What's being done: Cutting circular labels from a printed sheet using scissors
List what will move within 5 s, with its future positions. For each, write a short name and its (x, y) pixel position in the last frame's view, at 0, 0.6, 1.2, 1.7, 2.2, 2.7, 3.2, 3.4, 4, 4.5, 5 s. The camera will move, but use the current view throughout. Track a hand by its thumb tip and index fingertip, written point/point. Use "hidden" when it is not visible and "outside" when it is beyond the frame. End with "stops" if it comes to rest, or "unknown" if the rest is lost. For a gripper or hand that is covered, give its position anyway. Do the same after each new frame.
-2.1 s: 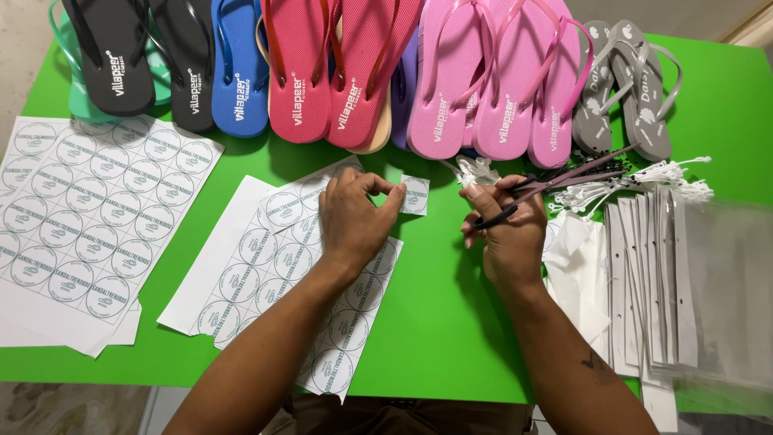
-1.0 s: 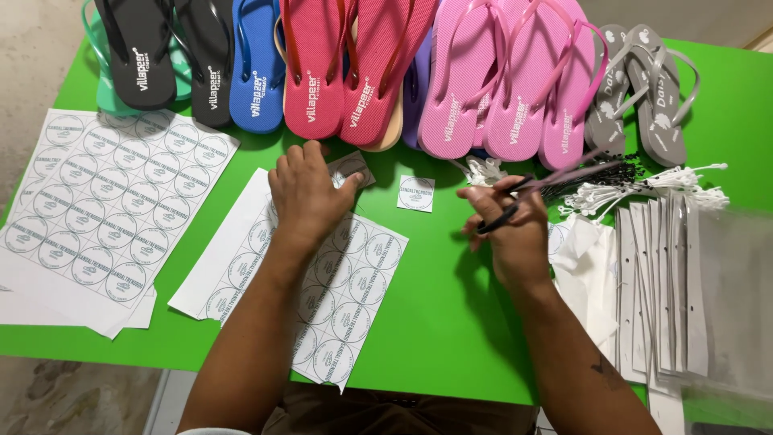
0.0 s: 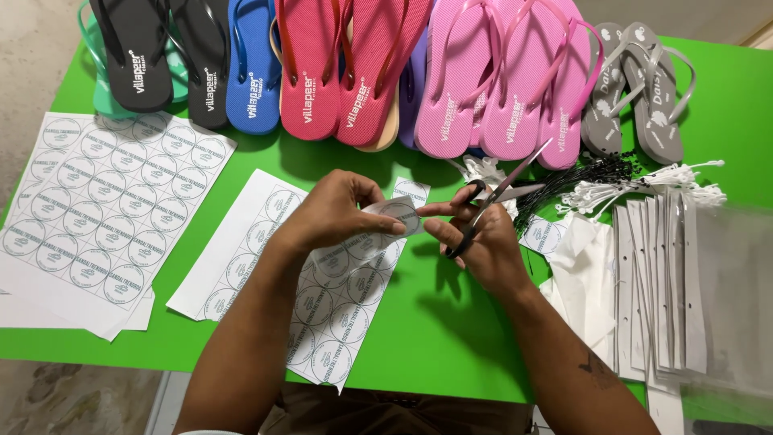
black-handled scissors: (493, 197) (552, 178) (549, 179) (549, 184) (544, 184) (474, 192) (429, 222) (428, 220) stops
strip of printed round labels: (384, 225) (448, 167) (428, 171) (428, 166) (419, 172) (374, 144) (370, 147) (382, 154) stops
left hand: (397, 237)/(388, 224) (398, 172)/(405, 200) (425, 188)/(409, 197) (433, 188)/(421, 196) (436, 183)/(426, 198) (393, 153)/(389, 161) (394, 158)/(386, 139) (408, 165)/(403, 152) stops
right hand: (427, 223)/(451, 204) (505, 176)/(530, 180) (496, 179)/(523, 183) (497, 181)/(525, 185) (492, 183)/(519, 185) (469, 207)/(424, 222) (417, 254)/(414, 276) (415, 251)/(416, 278) (415, 248)/(420, 278) stops

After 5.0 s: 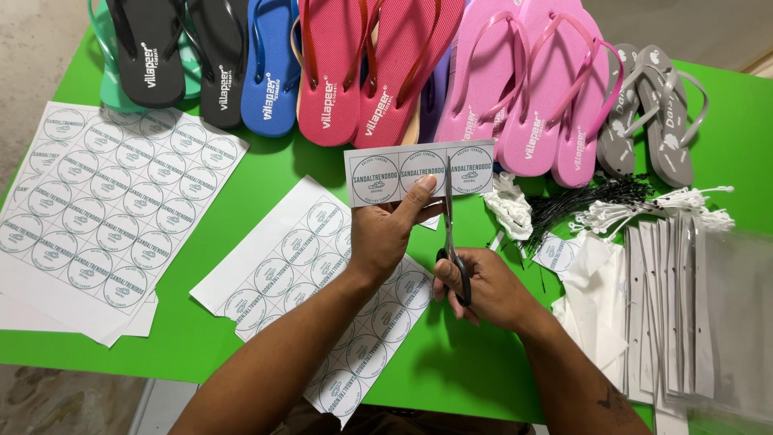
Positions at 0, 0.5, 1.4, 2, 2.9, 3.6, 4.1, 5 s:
black-handled scissors: (449, 230) (448, 230) (448, 229) (441, 234) (443, 230) (446, 227) (449, 227) (428, 238)
strip of printed round labels: (419, 173) (417, 172) (414, 172) (407, 176) (411, 179) (416, 181) (420, 183) (383, 168)
left hand: (435, 184)/(426, 162) (435, 179)/(427, 161) (433, 177)/(427, 164) (427, 178)/(421, 173) (431, 185)/(423, 179) (439, 182)/(430, 176) (442, 181)/(434, 178) (408, 167)/(397, 156)
right hand: (435, 262)/(441, 292) (433, 262)/(440, 294) (429, 259)/(440, 292) (421, 265)/(436, 294) (422, 262)/(436, 291) (424, 260)/(439, 290) (427, 257)/(442, 286) (416, 283)/(442, 301)

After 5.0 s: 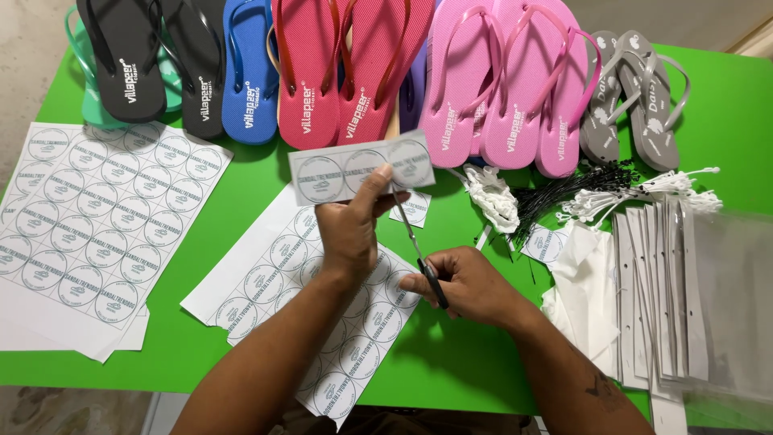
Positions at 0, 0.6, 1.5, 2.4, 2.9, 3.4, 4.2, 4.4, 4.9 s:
black-handled scissors: (412, 237) (547, 196) (514, 199) (532, 198) (512, 202) (440, 230) (434, 229) stops
strip of printed round labels: (361, 169) (395, 190) (320, 194) stops
small square-cut label: hidden (453, 206) (446, 206) (440, 205) (432, 191) (400, 169) stops
left hand: (386, 167)/(376, 156) (442, 201)/(431, 195) (445, 202)/(434, 205) (440, 198)/(429, 198) (439, 198)/(430, 204) (406, 176)/(401, 186) stops
right hand: (401, 282)/(429, 299) (470, 206)/(502, 194) (468, 206)/(499, 201) (462, 209)/(494, 200) (456, 213)/(476, 208) (428, 256)/(433, 286) (423, 262)/(432, 294) stops

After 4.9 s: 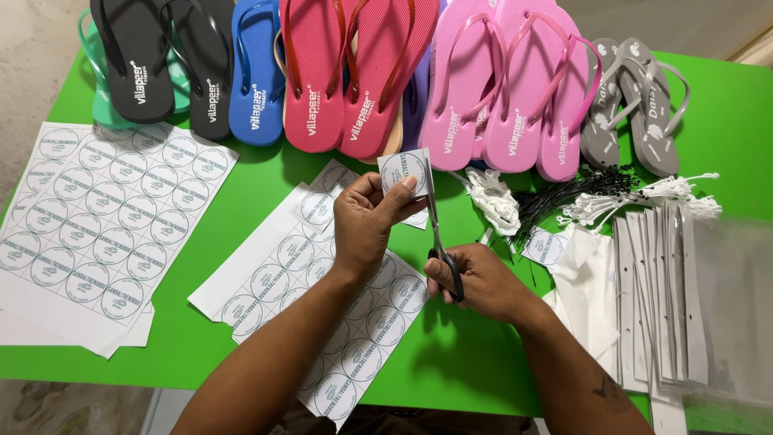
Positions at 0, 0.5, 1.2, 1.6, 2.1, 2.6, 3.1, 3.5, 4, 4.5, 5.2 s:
black-handled scissors: (435, 228) (435, 227) (433, 228) (430, 232) (429, 232) (431, 231) (430, 230) (427, 232) (427, 231) (428, 230) (480, 209)
small square-cut label: (403, 174) (403, 174) (400, 175) (393, 178) (393, 179) (396, 182) (395, 182) (391, 184) (394, 187) (396, 190) (408, 194)
left hand: (413, 178)/(406, 187) (413, 177)/(405, 186) (407, 167)/(405, 177) (401, 170)/(399, 181) (403, 169)/(399, 181) (402, 175)/(398, 185) (402, 174)/(398, 184) (399, 170)/(397, 181) (403, 172)/(399, 184) (406, 173)/(402, 185) (423, 175)/(420, 181)
right hand: (423, 261)/(434, 294) (422, 259)/(435, 294) (420, 263)/(434, 294) (416, 266)/(432, 297) (416, 267)/(433, 298) (415, 266)/(431, 295) (415, 267)/(433, 296) (413, 269)/(431, 296) (413, 269)/(431, 296) (413, 266)/(431, 294) (455, 219)/(444, 255)

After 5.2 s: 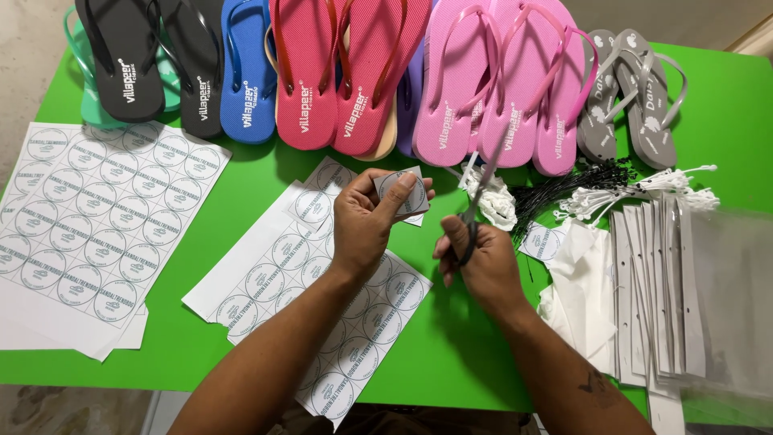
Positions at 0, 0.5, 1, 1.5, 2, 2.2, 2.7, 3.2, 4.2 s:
black-handled scissors: (475, 205) (531, 197) (540, 193) (542, 193) (530, 198) (493, 194) (438, 227) (434, 231) (432, 227)
small square-cut label: (401, 191) (447, 201) (449, 204) (438, 193) (430, 197) (415, 185) (404, 178) (398, 175) (398, 175)
left hand: (416, 171)/(414, 177) (440, 194)/(442, 192) (443, 198)/(434, 192) (431, 190)/(424, 192) (441, 203)/(433, 210) (428, 189)/(422, 194) (412, 182)/(407, 190) stops
right hand: (449, 216)/(439, 252) (461, 210)/(493, 202) (467, 204)/(499, 195) (471, 197)/(496, 194) (458, 207)/(485, 199) (464, 212)/(448, 218) (425, 251)/(434, 281) (419, 258)/(433, 288) (418, 257)/(433, 289)

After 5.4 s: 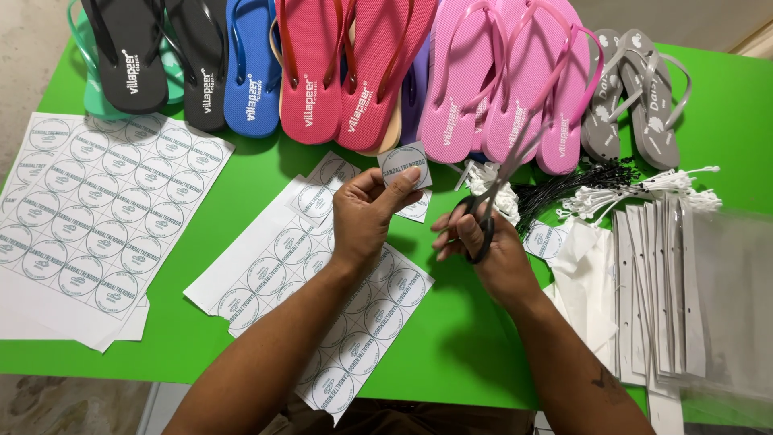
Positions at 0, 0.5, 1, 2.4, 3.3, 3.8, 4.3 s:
black-handled scissors: (494, 188) (554, 197) (519, 186) (527, 182) (513, 184) (496, 189) (497, 187)
small square-cut label: (405, 167) (444, 213) (420, 193) (428, 183) (416, 202) stops
left hand: (418, 171)/(411, 178) (459, 221)/(455, 217) (431, 189)/(421, 197) (413, 181)/(401, 188) (398, 195)/(389, 203) (390, 187)/(379, 193) (332, 179)/(294, 166)
right hand: (460, 213)/(449, 221) (475, 200)/(506, 193) (509, 198)/(462, 207) (478, 192)/(503, 190) (473, 198)/(500, 193) (457, 202)/(482, 197) (458, 202)/(483, 198)

